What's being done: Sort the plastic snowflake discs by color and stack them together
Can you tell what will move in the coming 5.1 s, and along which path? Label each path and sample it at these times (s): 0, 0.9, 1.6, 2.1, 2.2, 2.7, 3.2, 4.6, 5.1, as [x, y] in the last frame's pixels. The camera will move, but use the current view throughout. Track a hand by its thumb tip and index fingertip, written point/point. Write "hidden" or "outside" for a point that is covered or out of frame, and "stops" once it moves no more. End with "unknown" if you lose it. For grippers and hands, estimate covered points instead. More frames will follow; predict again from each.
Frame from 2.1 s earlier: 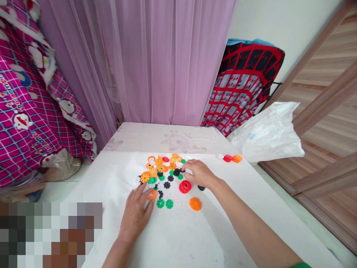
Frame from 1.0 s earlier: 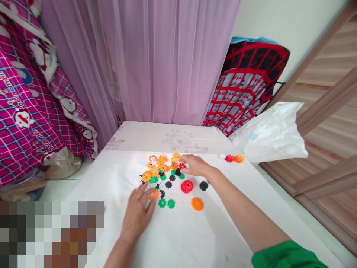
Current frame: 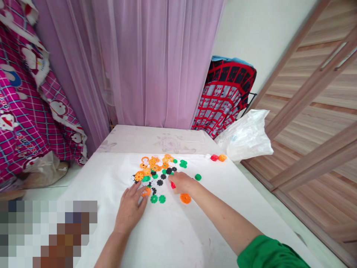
stack of red snowflake discs: [173, 185] [174, 186] [205, 167] [217, 165] [217, 164] [219, 165] [219, 165] [218, 161] [219, 160]
left hand: [145, 195]/[147, 188] [145, 195]/[147, 188] [144, 197]/[146, 188] [138, 202]/[139, 190] [138, 203]/[139, 190] [141, 199]/[141, 189] stops
right hand: [176, 191]/[172, 184] [178, 191]/[172, 184] [208, 173]/[204, 168] [219, 170]/[216, 166] [218, 170]/[216, 165] [229, 172]/[227, 174] [224, 174]/[220, 175] [220, 168]/[218, 169] [216, 162]/[221, 159]

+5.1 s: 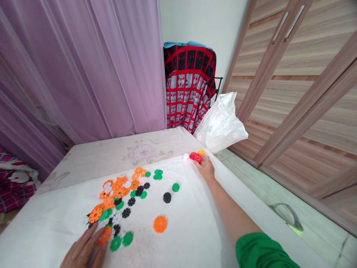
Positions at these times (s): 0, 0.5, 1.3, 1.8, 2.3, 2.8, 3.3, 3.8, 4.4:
stack of orange snowflake discs: [160, 224] [160, 224] [160, 224] [160, 224] [160, 224] [157, 222] [153, 225] stops
orange snowflake disc: [104, 236] [104, 236] [104, 236] [104, 236] [104, 236] [104, 236] [104, 236] [104, 236] [107, 224]
right hand: [195, 161]/[201, 156] [196, 161]/[200, 156] [195, 161]/[199, 159] [203, 187]/[200, 184] [172, 226]/[168, 213] [159, 227]/[155, 216] [156, 228]/[151, 217] [159, 229]/[154, 220] [161, 224]/[156, 218]

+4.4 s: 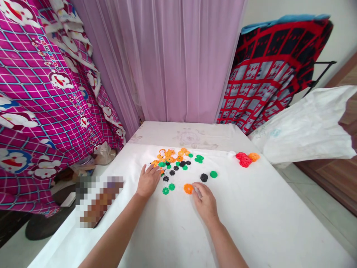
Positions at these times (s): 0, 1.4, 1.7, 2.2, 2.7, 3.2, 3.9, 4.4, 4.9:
orange snowflake disc: [161, 171] [186, 186] [187, 184] hidden hidden hidden hidden hidden hidden
orange snowflake disc: hidden hidden hidden hidden hidden [184, 161] [184, 162] [182, 160] [190, 181]
left hand: [159, 173]/[161, 172] [183, 187]/[184, 187] [181, 185]/[183, 184] [144, 167]/[144, 162] [148, 169]/[152, 164] [159, 173]/[160, 165] [149, 166]/[155, 166] stops
right hand: [194, 190]/[191, 185] [190, 191]/[188, 185] [191, 191]/[188, 185] [196, 188]/[190, 186] [158, 155]/[161, 148] [158, 171]/[161, 162] [182, 164]/[185, 161] [179, 162]/[183, 159] [191, 184]/[191, 176]

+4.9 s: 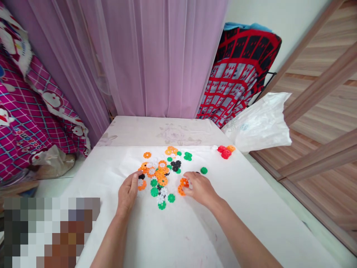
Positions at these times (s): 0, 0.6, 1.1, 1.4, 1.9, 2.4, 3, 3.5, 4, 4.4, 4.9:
orange snowflake disc: [163, 181] [163, 181] [163, 181] [164, 182] [187, 187] [183, 188] hidden hidden hidden hidden hidden
orange snowflake disc: hidden hidden hidden hidden hidden hidden hidden hidden [174, 159] [172, 160] [181, 177]
right hand: [186, 186]/[184, 177] [182, 197]/[181, 187] [174, 190]/[176, 182] [162, 185]/[165, 180] [189, 193]/[187, 185] [185, 194]/[183, 188] [178, 155]/[176, 150] [176, 165]/[170, 162] [176, 162]/[172, 160] [171, 164]/[170, 159] [184, 181]/[180, 174]

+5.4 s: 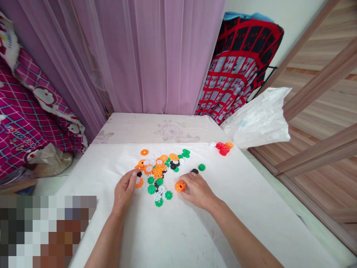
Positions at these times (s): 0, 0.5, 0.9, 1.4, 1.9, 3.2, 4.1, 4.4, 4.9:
orange snowflake disc: [174, 157] [175, 157] [181, 156] [182, 182] [180, 185] hidden hidden hidden hidden
orange snowflake disc: hidden hidden [173, 156] [173, 156] [173, 156] [183, 183] hidden hidden hidden
orange snowflake disc: hidden hidden [164, 158] [164, 158] [164, 158] [164, 158] [164, 157] [162, 157] [180, 177]
right hand: [184, 191]/[179, 185] [177, 160]/[176, 157] [181, 159]/[179, 153] [184, 188]/[176, 176] [183, 189]/[176, 177] [186, 188]/[181, 178] [168, 161]/[161, 156] [164, 161]/[159, 155] [183, 182]/[177, 176]

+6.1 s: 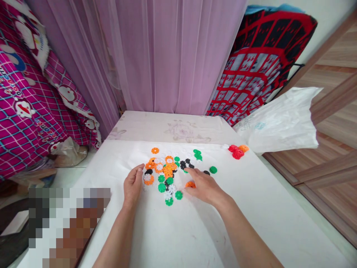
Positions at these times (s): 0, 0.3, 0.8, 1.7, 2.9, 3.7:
stack of orange snowflake discs: [190, 185] [190, 185] [190, 185] [191, 188] [245, 157] [246, 156]
orange snowflake disc: [170, 159] [170, 159] [171, 162] [192, 186] hidden hidden
right hand: [186, 189]/[184, 170] [187, 189]/[184, 172] [174, 170]/[171, 162] [194, 197]/[188, 180] [242, 159]/[243, 157] [252, 166]/[247, 162]

